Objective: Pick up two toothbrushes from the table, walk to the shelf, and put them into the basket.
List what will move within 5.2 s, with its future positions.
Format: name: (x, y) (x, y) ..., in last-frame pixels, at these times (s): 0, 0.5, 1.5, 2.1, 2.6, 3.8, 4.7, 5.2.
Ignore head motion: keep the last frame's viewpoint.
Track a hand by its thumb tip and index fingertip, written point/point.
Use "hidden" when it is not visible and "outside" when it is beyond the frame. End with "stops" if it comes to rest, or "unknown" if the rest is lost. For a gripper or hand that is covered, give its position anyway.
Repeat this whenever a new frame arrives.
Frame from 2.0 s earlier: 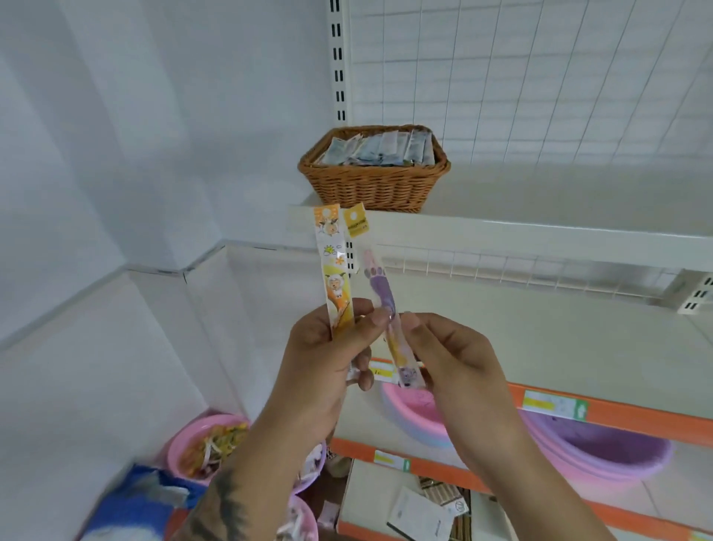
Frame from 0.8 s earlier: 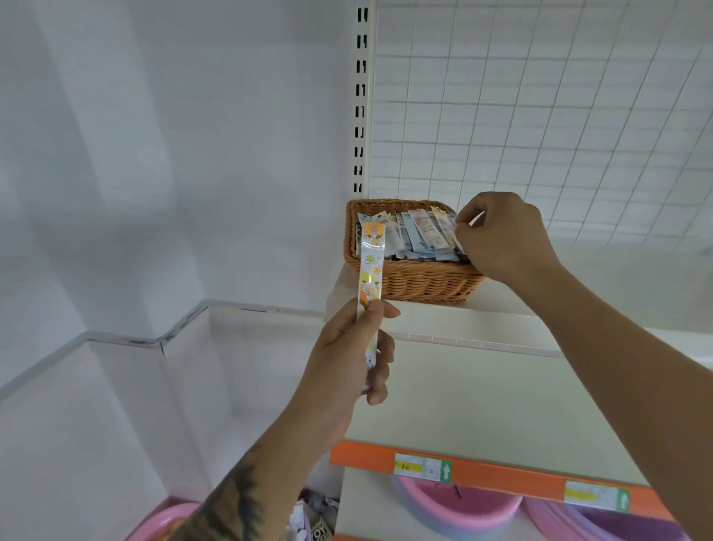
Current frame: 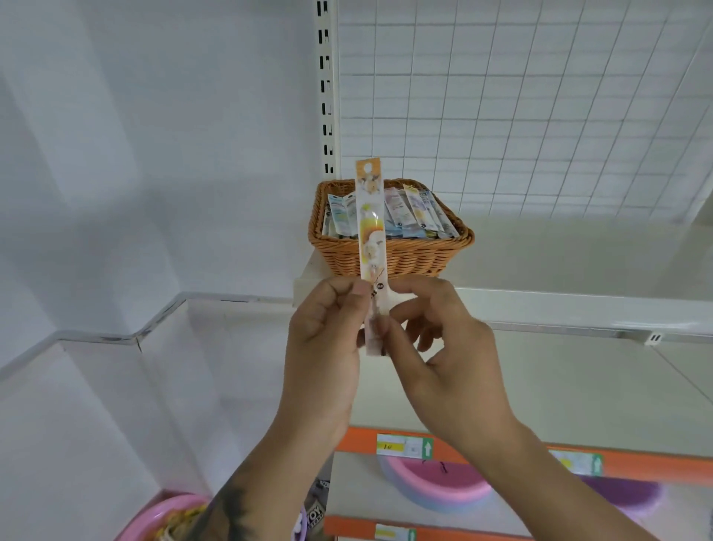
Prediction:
orange cartoon toothbrush pack: (372, 254) (372, 208) hidden hidden hidden hidden hidden hidden
left hand: (361, 284)/(381, 283) (351, 351)/(325, 288) outside unknown
right hand: (381, 320)/(392, 285) (391, 208)/(382, 210) outside unknown

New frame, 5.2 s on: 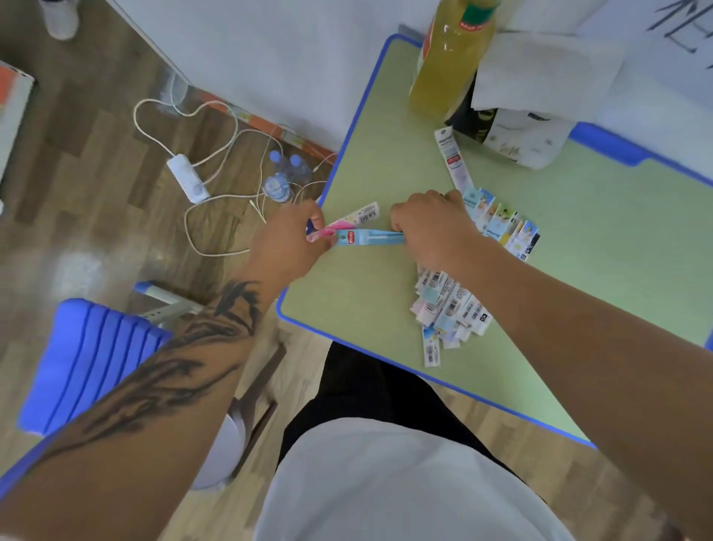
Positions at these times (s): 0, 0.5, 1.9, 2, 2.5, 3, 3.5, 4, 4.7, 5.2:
pink and white toothbrush pack: (338, 225) (371, 225) outside outside outside outside hidden hidden hidden hidden
blue toothbrush pack with red logo: (381, 238) (438, 174) outside outside outside outside hidden hidden hidden hidden
left hand: (335, 239)/(317, 235) (356, 231)/(339, 231) outside outside outside outside outside unknown
right hand: (416, 229)/(403, 228) (431, 190)/(443, 187) outside outside outside outside outside unknown

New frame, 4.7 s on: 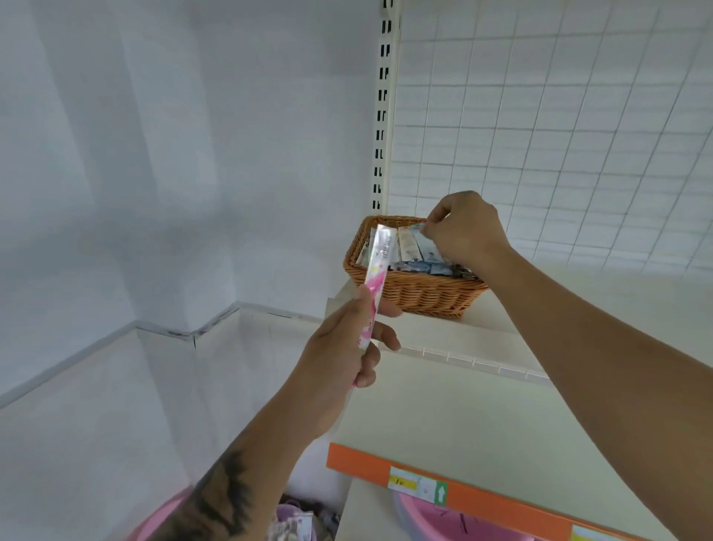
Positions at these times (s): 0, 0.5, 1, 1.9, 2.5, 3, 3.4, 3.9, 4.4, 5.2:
pink and white toothbrush pack: (372, 290) (402, 275) (368, 288) (405, 242) (394, 247) hidden hidden hidden hidden hidden
blue toothbrush pack with red logo: (427, 244) (407, 242) (407, 242) hidden hidden hidden hidden hidden hidden hidden
left hand: (370, 289)/(397, 314) (389, 288)/(398, 295) (353, 265)/(346, 268) (355, 353)/(342, 298) (350, 373)/(338, 312) outside unknown
right hand: (428, 224)/(427, 226) (410, 258)/(413, 266) (399, 327)/(415, 316) (415, 235)/(410, 238) (414, 265)/(417, 260) outside unknown

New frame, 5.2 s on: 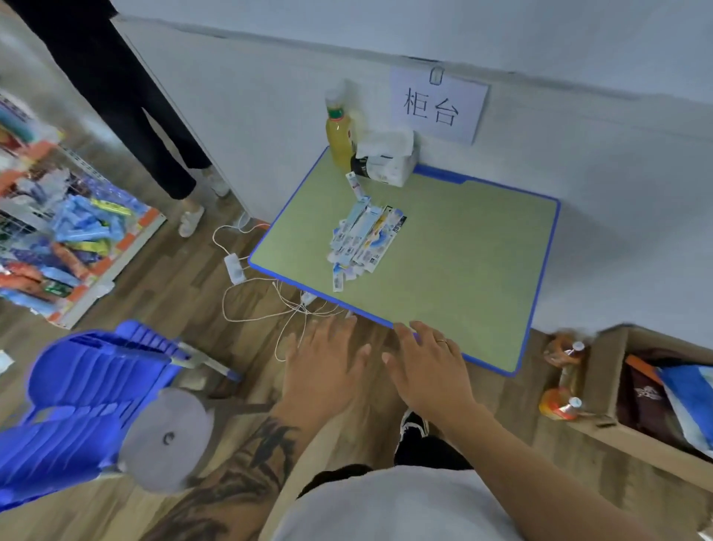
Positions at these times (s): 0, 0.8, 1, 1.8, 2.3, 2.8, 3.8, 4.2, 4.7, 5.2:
pale blue toothbrush pack: (359, 234) (359, 234) (359, 234) (375, 231) (472, 272) outside hidden hidden hidden hidden
blue cartoon toothbrush pack: (380, 238) (380, 238) (380, 238) (389, 235) (499, 289) outside hidden hidden hidden hidden
left hand: (363, 344)/(350, 315) (354, 235)/(346, 241) (354, 235)/(341, 239) (358, 231)/(354, 235) (459, 283)/(450, 270) outside unknown
right hand: (388, 353)/(400, 325) (375, 248)/(386, 263) (373, 234)/(382, 249) (380, 242)/(379, 248) (481, 285)/(489, 297) outside unknown

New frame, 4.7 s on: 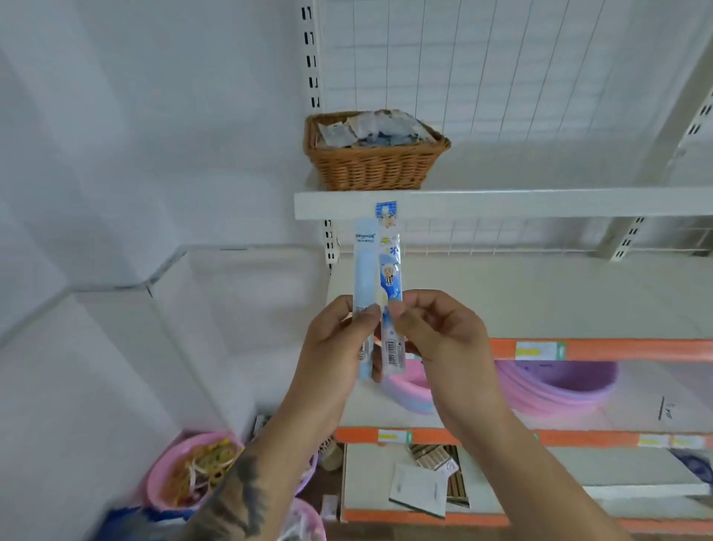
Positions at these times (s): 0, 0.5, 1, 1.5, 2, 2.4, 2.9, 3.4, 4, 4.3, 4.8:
pale blue toothbrush pack: (365, 297) (369, 164) (329, 96) (287, 122) (292, 150) (321, 137) (333, 81) (337, 132) (330, 124) hidden hidden
blue cartoon toothbrush pack: (390, 286) (394, 149) (366, 101) (335, 90) (341, 131) hidden hidden hidden hidden hidden hidden
left hand: (376, 308)/(387, 312) (391, 174)/(401, 167) (362, 126)/(359, 129) (296, 134)/(315, 145) (286, 143)/(314, 165) (320, 159)/(335, 170) (320, 173)/(323, 168) (343, 256)/(317, 200) (347, 303)/(335, 252) (324, 442)/(297, 396) outside
right hand: (398, 307)/(393, 308) (405, 167)/(391, 170) (377, 115)/(382, 101) (347, 79)/(338, 73) (347, 103)/(333, 100) (345, 166)/(346, 170) (351, 118)/(347, 106) (353, 123)/(349, 121) (353, 229)/(360, 216) (355, 408)/(355, 372) outside

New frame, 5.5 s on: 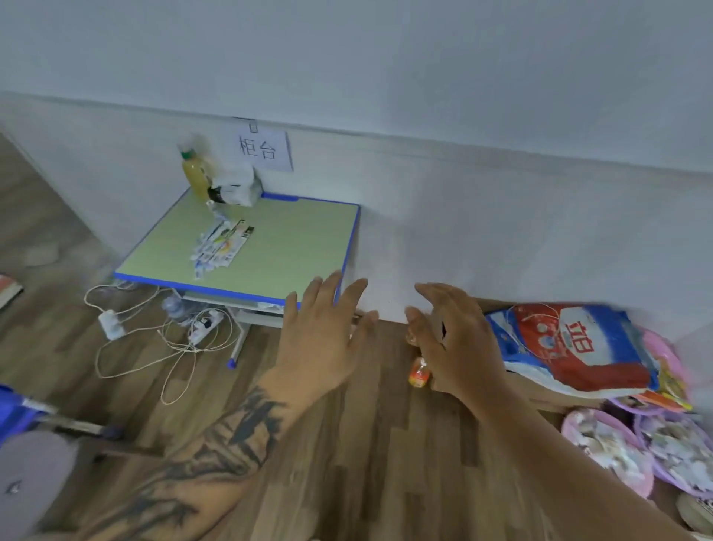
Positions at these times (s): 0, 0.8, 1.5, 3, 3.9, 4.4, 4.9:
light turquoise toothbrush pack: hidden (210, 235) (210, 235) (225, 233) (429, 364) (636, 437) outside
black and white toothbrush pack: (237, 245) (237, 245) (237, 245) (242, 230) (434, 391) (677, 469) outside
left hand: (369, 312)/(361, 280) (190, 255)/(181, 239) (206, 251)/(201, 247) (213, 243)/(201, 248) (416, 372)/(423, 375) (615, 438)/(626, 446) outside
right hand: (412, 310)/(418, 288) (220, 249)/(232, 242) (236, 247)/(247, 245) (239, 233)/(245, 231) (425, 391)/(424, 393) (672, 468)/(655, 468) outside

